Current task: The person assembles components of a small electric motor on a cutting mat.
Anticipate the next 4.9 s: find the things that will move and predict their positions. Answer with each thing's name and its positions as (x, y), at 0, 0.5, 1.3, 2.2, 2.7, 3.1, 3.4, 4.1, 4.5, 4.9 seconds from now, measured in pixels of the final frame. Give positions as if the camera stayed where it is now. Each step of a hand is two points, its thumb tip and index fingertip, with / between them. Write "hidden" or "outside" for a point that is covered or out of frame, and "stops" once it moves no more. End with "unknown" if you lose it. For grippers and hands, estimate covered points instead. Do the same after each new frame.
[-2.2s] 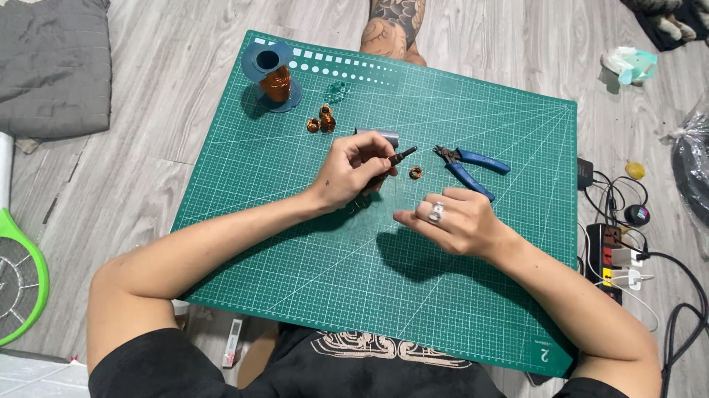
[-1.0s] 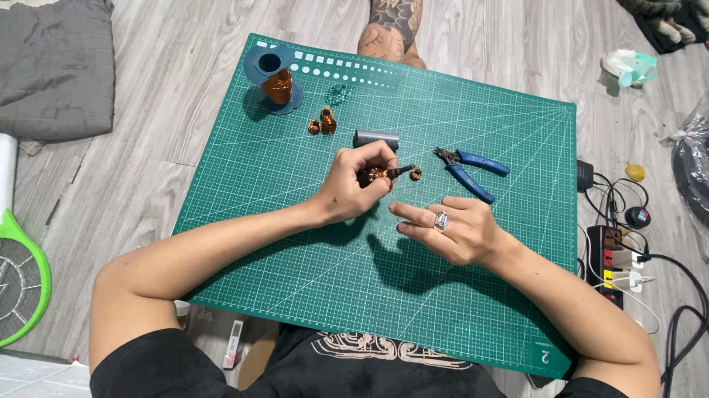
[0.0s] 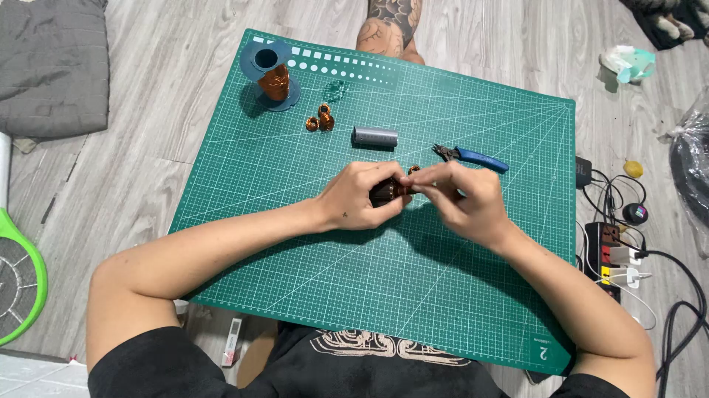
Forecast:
black screwdriver: (388, 191) (391, 193) (392, 195) (388, 187) (388, 190) (389, 192) (392, 196) (391, 200) (386, 174) (386, 176)
thin copper wire winding: (400, 190) (401, 191) (401, 195) (399, 185) (399, 188) (398, 190) (400, 196) (399, 200) (395, 173) (396, 175)
left hand: (404, 200)/(405, 186) (407, 198)/(405, 188) (405, 204)/(400, 191) (401, 189)/(398, 177) (405, 195)/(399, 183) (403, 197)/(397, 185) (404, 203)/(400, 188) (402, 207)/(399, 193) (401, 183)/(397, 170) (401, 183)/(400, 168)
right hand: (417, 191)/(420, 185) (427, 168)/(429, 170) (421, 167)/(419, 171) (416, 190)/(412, 187) (412, 185)/(409, 178) (415, 183)/(416, 172) (415, 181)/(416, 173) (411, 183)/(413, 178) (413, 187)/(411, 177) (415, 195)/(411, 184)

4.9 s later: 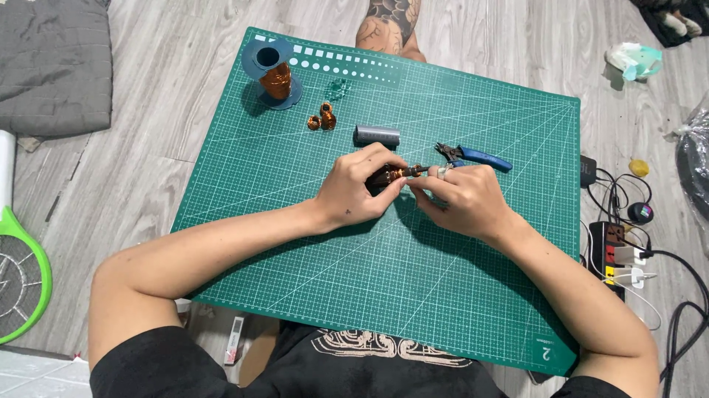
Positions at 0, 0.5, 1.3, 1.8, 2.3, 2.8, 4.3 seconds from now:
black screwdriver: (388, 175) (389, 182) (391, 187) (393, 188) (393, 192) (391, 181) (391, 197)
thin copper wire winding: (398, 174) (401, 179) (402, 185) (404, 187) (404, 190) (402, 178) (397, 197)
left hand: (403, 181)/(401, 167) (399, 187)/(403, 171) (403, 192)/(406, 178) (403, 195)/(405, 180) (403, 197)/(407, 185) (402, 190)/(405, 174) (403, 205)/(401, 192)
right hand: (417, 194)/(412, 183) (419, 197)/(418, 186) (417, 181)/(421, 174) (414, 182)/(416, 173) (419, 177)/(419, 171) (420, 176)/(415, 173) (412, 181)/(408, 174)

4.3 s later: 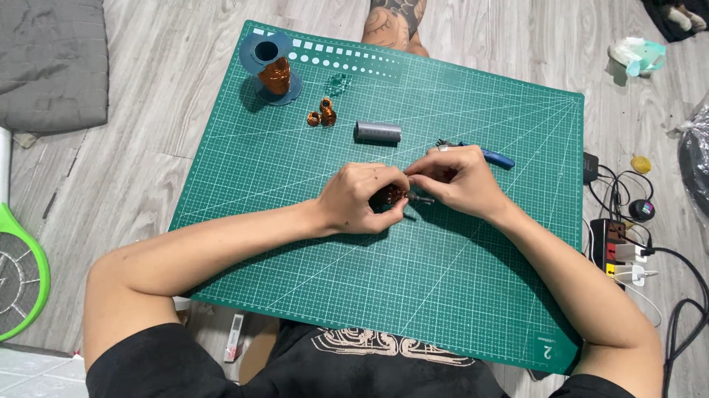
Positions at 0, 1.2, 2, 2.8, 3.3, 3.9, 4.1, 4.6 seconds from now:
black screwdriver: (391, 195) (387, 196) (388, 196) (389, 196) (382, 183) (386, 168) stops
thin copper wire winding: (398, 195) (392, 197) (396, 195) (397, 196) (385, 183) (385, 168) stops
left hand: (404, 203)/(402, 189) (394, 201)/(392, 194) (399, 200)/(395, 189) (398, 203)/(393, 190) (391, 193)/(386, 179) (379, 169)/(388, 165) (386, 171)/(387, 165) (381, 166)/(383, 163)

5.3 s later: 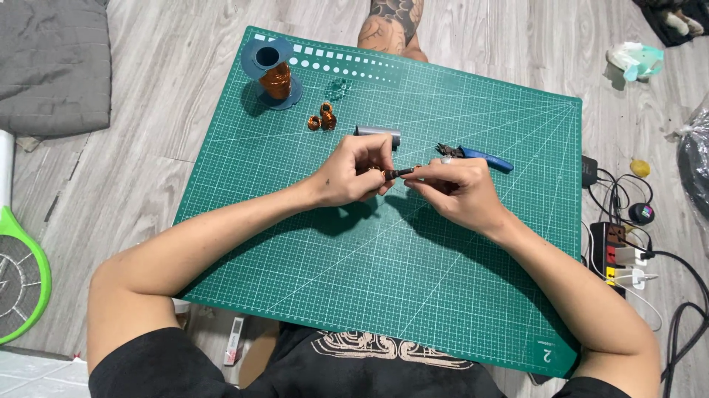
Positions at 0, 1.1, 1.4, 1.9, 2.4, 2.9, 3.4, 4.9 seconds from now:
black screwdriver: (383, 175) (381, 176) (381, 176) (386, 181) (389, 185) (389, 188) (391, 192) (391, 194)
thin copper wire winding: (384, 175) (386, 176) (386, 177) (396, 179) (400, 181) (399, 185) (404, 191) (399, 195)
left hand: (384, 173)/(383, 173) (385, 181)/(386, 176) (387, 183)/(385, 178) (402, 185)/(400, 175) (402, 191)/(403, 176) (402, 192)/(401, 179) (405, 198)/(403, 181) (403, 201)/(405, 184)

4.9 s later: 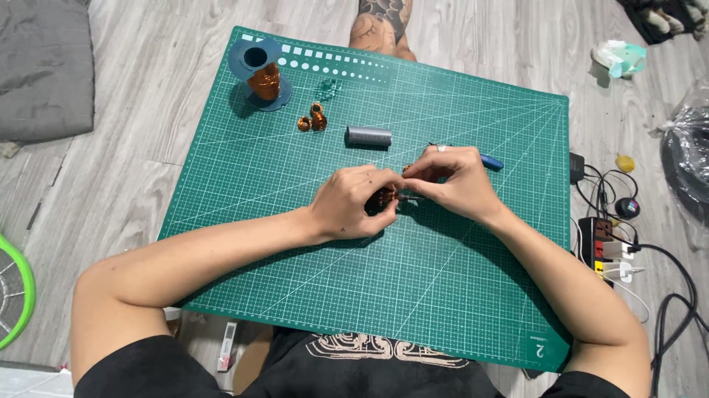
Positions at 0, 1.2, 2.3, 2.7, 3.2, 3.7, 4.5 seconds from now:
black screwdriver: (385, 196) (384, 182) (386, 181) (385, 185) (383, 189) (385, 195) (382, 177)
thin copper wire winding: (393, 196) (395, 178) (392, 179) (395, 182) (395, 186) (392, 192) (395, 174)
left hand: (397, 202)/(400, 186) (396, 191)/(395, 177) (395, 187)/(391, 171) (394, 188)/(389, 175) (394, 193)/(388, 182) (398, 200)/(398, 185) (394, 184)/(394, 170)

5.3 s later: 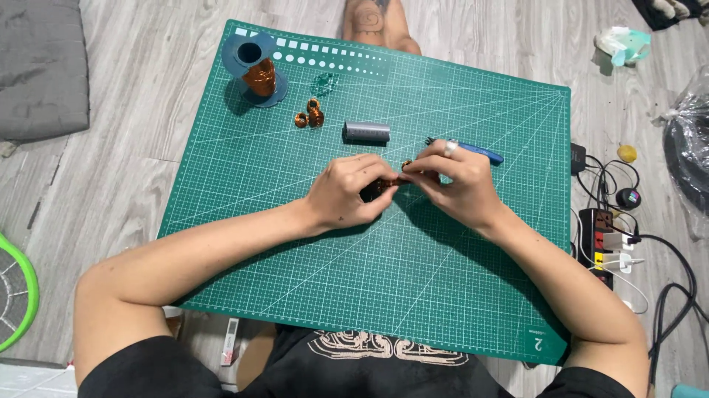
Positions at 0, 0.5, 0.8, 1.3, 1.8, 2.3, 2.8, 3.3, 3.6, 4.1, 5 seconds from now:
black screwdriver: (381, 186) (380, 190) (380, 179) (378, 167) (380, 187) (381, 184) (380, 165) (384, 176) (383, 177) (383, 179) (377, 164)
thin copper wire winding: (391, 184) (390, 187) (391, 176) (388, 165) (392, 185) (392, 183) (393, 162) (395, 172) (392, 173) (392, 178) (389, 161)
left hand: (393, 188)/(393, 177) (395, 195)/(393, 181) (394, 187)/(393, 173) (388, 172)/(387, 160) (386, 188)/(386, 180) (394, 191)/(395, 175) (392, 173)/(391, 158) (391, 181)/(393, 167) (392, 184)/(396, 167) (394, 186)/(402, 165) (391, 169)/(390, 156)
right hand: (405, 177)/(408, 167) (404, 173)/(403, 167) (403, 177)/(397, 175) (404, 185)/(396, 183) (402, 185)/(396, 180) (410, 164)/(410, 157) (405, 178)/(399, 170) (400, 183)/(400, 174) (402, 176)/(403, 168) (408, 166)/(408, 159) (405, 176)/(397, 168)

